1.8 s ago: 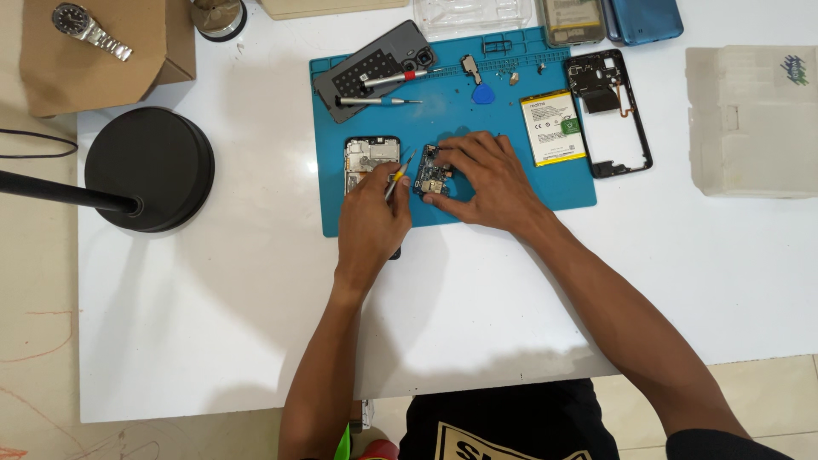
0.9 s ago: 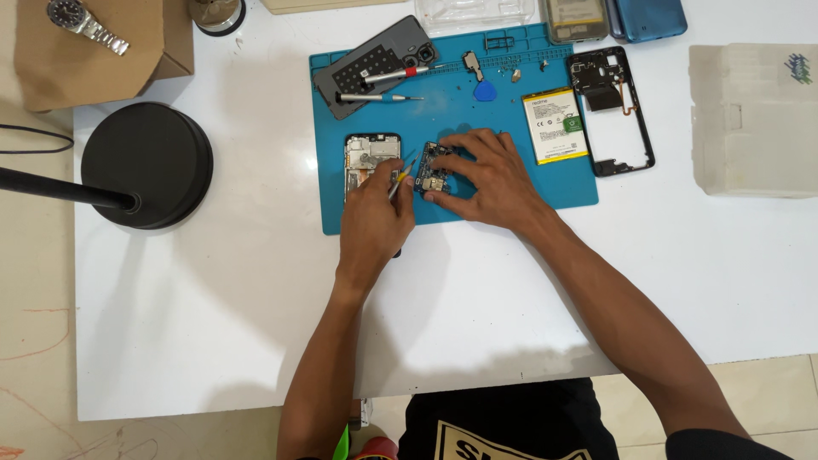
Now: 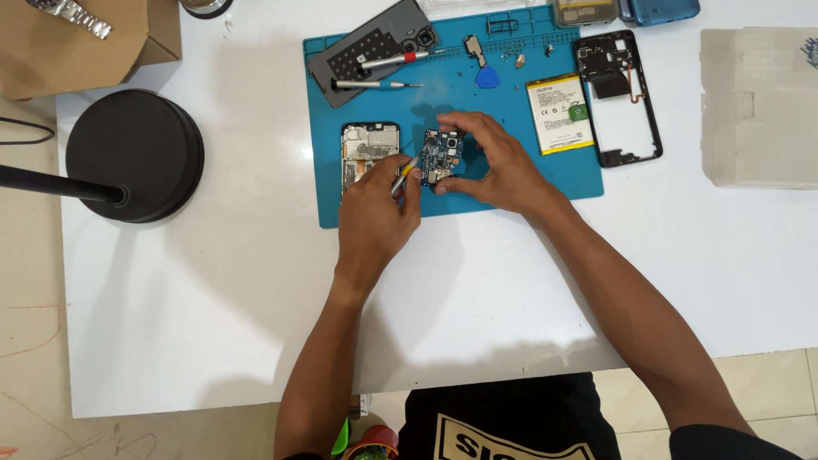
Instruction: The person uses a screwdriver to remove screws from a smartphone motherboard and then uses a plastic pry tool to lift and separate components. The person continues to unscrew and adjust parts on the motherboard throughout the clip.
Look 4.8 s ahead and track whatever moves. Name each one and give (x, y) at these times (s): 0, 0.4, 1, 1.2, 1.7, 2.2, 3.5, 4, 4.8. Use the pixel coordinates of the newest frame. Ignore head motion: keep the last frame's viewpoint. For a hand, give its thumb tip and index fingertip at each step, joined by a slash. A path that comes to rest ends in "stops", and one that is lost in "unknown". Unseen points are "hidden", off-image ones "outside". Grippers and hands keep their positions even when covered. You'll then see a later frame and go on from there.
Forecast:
left hand: (416, 172)/(409, 162) (416, 172)/(409, 163) (414, 174)/(407, 166) (414, 175)/(407, 167) (414, 174)/(406, 166) (414, 174)/(405, 164) (415, 168)/(407, 176) stops
right hand: (434, 197)/(437, 114) (434, 199)/(434, 123) (433, 198)/(434, 124) (432, 199)/(433, 124) (435, 199)/(433, 129) stops

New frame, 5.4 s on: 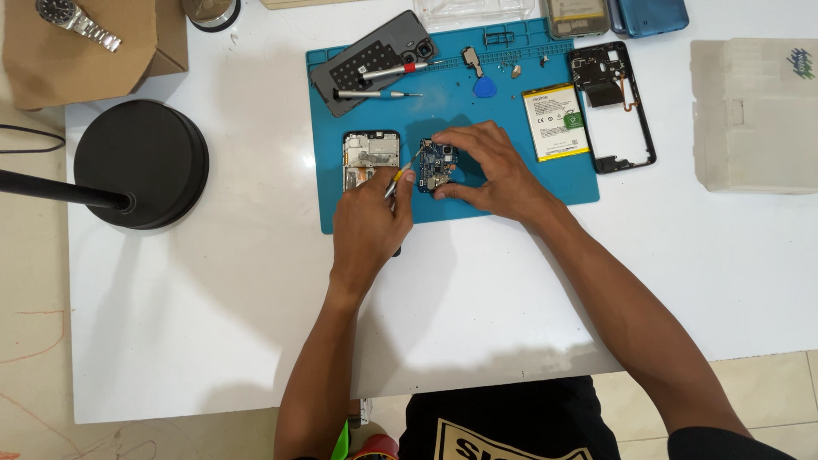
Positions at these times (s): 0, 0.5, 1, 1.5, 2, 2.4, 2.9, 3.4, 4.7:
left hand: (411, 175)/(403, 185) (410, 174)/(404, 184) (411, 174)/(403, 184) (412, 175)/(404, 185) (418, 181)/(413, 191) (414, 177)/(408, 188) (408, 175)/(407, 189) (420, 181)/(416, 182) (431, 170)/(423, 188)
right hand: (436, 204)/(431, 140) (436, 203)/(431, 140) (436, 203)/(431, 138) (436, 203)/(431, 139) (437, 204)/(433, 136) (438, 204)/(434, 135) (436, 200)/(440, 128) (433, 201)/(434, 132) (430, 188)/(422, 153)

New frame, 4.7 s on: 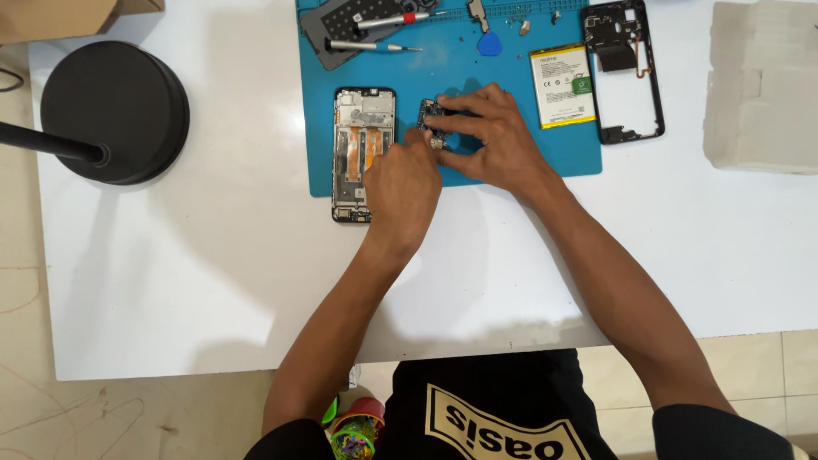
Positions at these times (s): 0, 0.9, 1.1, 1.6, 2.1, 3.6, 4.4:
right hand: (426, 155)/(419, 117) (427, 157)/(419, 117) (427, 156)/(426, 102) stops

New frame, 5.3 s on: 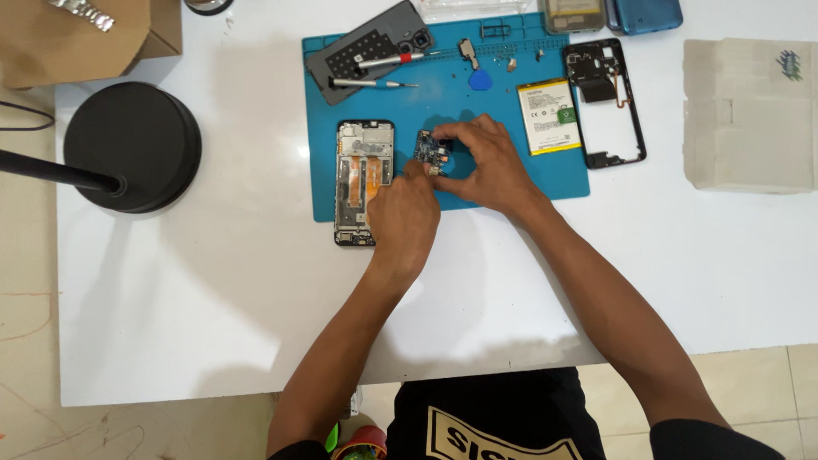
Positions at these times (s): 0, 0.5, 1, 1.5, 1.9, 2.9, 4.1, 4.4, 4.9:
left hand: (429, 166)/(417, 183) (427, 164)/(417, 181) (430, 164)/(418, 176) (433, 163)/(418, 176) (432, 165)/(418, 179) (428, 165)/(418, 171) (433, 183)/(417, 183) (430, 175)/(419, 176) (428, 185)/(416, 181)
right hand: (424, 181)/(427, 131) (422, 176)/(426, 129) (423, 177)/(424, 129) (425, 176)/(425, 130) (426, 177)/(426, 129) (429, 176)/(427, 125) (426, 185)/(418, 151) (432, 186)/(424, 153) (429, 186)/(421, 145)

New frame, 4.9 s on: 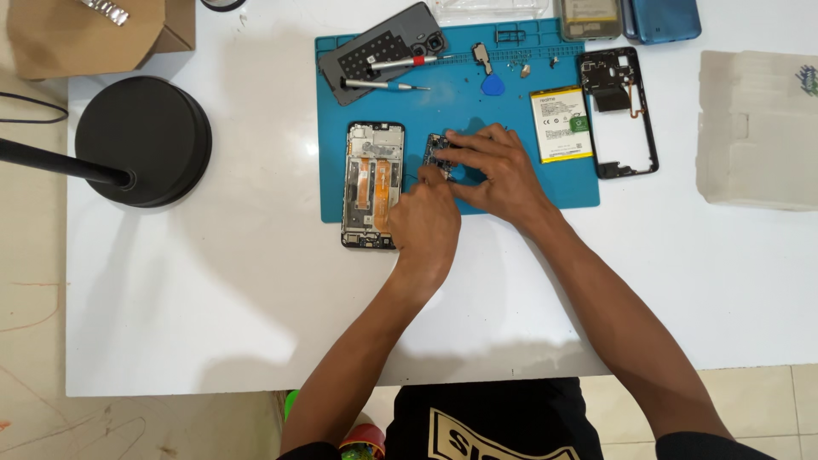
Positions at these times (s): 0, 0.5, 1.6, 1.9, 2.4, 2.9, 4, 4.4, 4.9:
left hand: (435, 187)/(423, 183) (438, 186)/(425, 182) (441, 179)/(429, 179) (442, 178)/(431, 180) (443, 177)/(431, 177) (444, 172)/(434, 173) (440, 179)/(428, 176) (440, 178)/(427, 175) (440, 169)/(430, 181)
right hand: (436, 188)/(430, 148) (436, 186)/(426, 152) (437, 178)/(425, 145) (439, 180)/(425, 147) (436, 182)/(426, 148) (440, 176)/(426, 143) (436, 181)/(426, 148) (435, 182)/(425, 149) (434, 179)/(435, 132)

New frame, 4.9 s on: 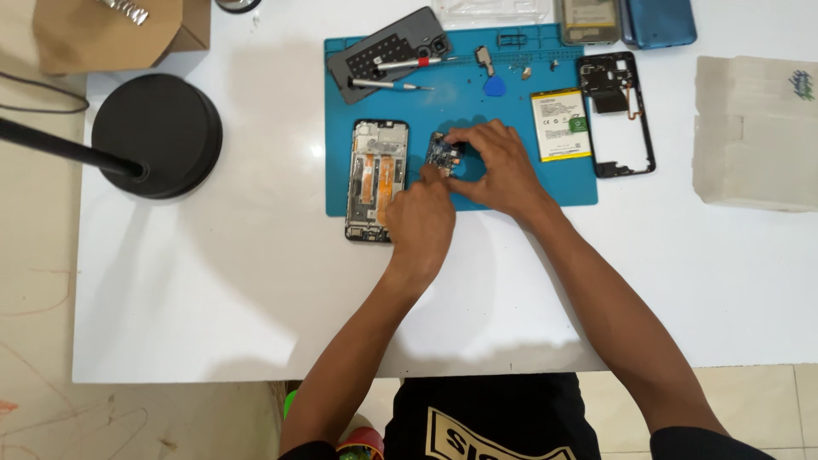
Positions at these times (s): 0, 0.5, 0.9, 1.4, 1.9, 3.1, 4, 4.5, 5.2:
left hand: (443, 170)/(433, 182) (441, 171)/(430, 191) (440, 168)/(430, 183) (440, 178)/(431, 184) (435, 186)/(426, 189) stops
right hand: (437, 179)/(438, 133) (433, 176)/(442, 127) (437, 183)/(438, 139) (442, 185)/(444, 134) (439, 183)/(445, 138) (434, 186)/(437, 147) (433, 191)/(425, 153) stops

